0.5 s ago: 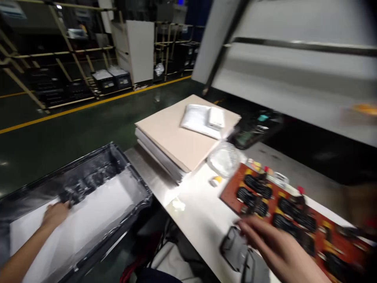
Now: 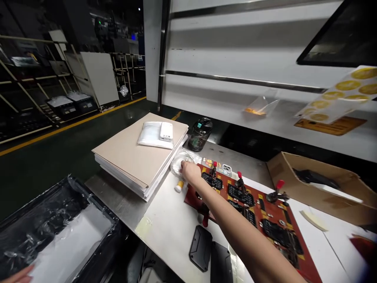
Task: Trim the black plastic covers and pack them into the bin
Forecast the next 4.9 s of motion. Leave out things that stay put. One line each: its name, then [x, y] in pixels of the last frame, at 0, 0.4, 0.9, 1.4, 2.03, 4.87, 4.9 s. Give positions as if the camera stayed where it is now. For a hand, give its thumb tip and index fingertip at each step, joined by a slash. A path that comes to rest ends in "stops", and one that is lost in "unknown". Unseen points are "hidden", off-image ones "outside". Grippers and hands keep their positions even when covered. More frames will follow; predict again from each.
black plastic cover: [201, 248] [201, 248] [202, 247] [203, 246] [191, 241] hidden hidden
small clear plastic bag: hidden [179, 164] [191, 243] [166, 247] [173, 242] hidden hidden
right hand: [179, 170]/[181, 167] [179, 166]/[183, 164] [195, 233]/[192, 242] [200, 250]/[201, 248] [202, 252]/[198, 250] [181, 169]/[184, 165] [181, 169]/[185, 165]

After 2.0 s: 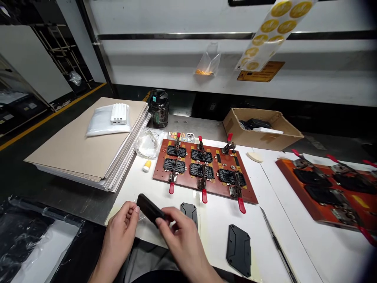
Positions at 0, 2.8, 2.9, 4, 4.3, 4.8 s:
small clear plastic bag: hidden [144, 144] [144, 144] [167, 199] [167, 201] [170, 200]
left hand: [139, 209]/[138, 215] [108, 215]/[117, 212] [108, 215]/[117, 212] [162, 182]/[157, 185] [165, 189]/[160, 182] [144, 195]/[140, 198]
right hand: [162, 218]/[161, 217] [146, 149]/[149, 144] [146, 149]/[150, 144] [177, 187]/[177, 189] [174, 199]/[172, 192] [188, 201]/[185, 201]

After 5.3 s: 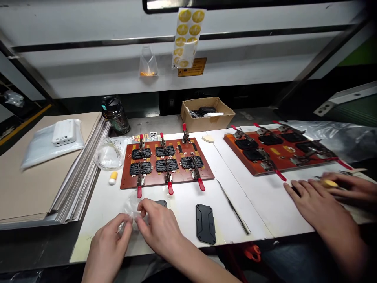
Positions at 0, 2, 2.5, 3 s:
black plastic cover: [161, 206] [153, 215] [159, 211] [165, 208]
small clear plastic bag: [132, 212] hidden hidden [126, 204]
right hand: [142, 216]/[140, 211] [156, 224]/[160, 222] [296, 179]/[279, 181] [169, 217]/[167, 215]

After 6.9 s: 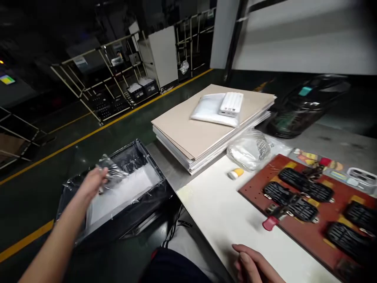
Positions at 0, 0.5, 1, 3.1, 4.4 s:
black plastic cover: [104, 178] [95, 190] hidden hidden hidden
small clear plastic bag: [108, 173] [96, 191] hidden hidden hidden
small clear plastic bag: hidden hidden [103, 189] [274, 264] outside
left hand: [116, 168]/[115, 178] [99, 183]/[96, 184] [103, 170]/[105, 169] outside/[250, 262] [270, 277]/[251, 257]

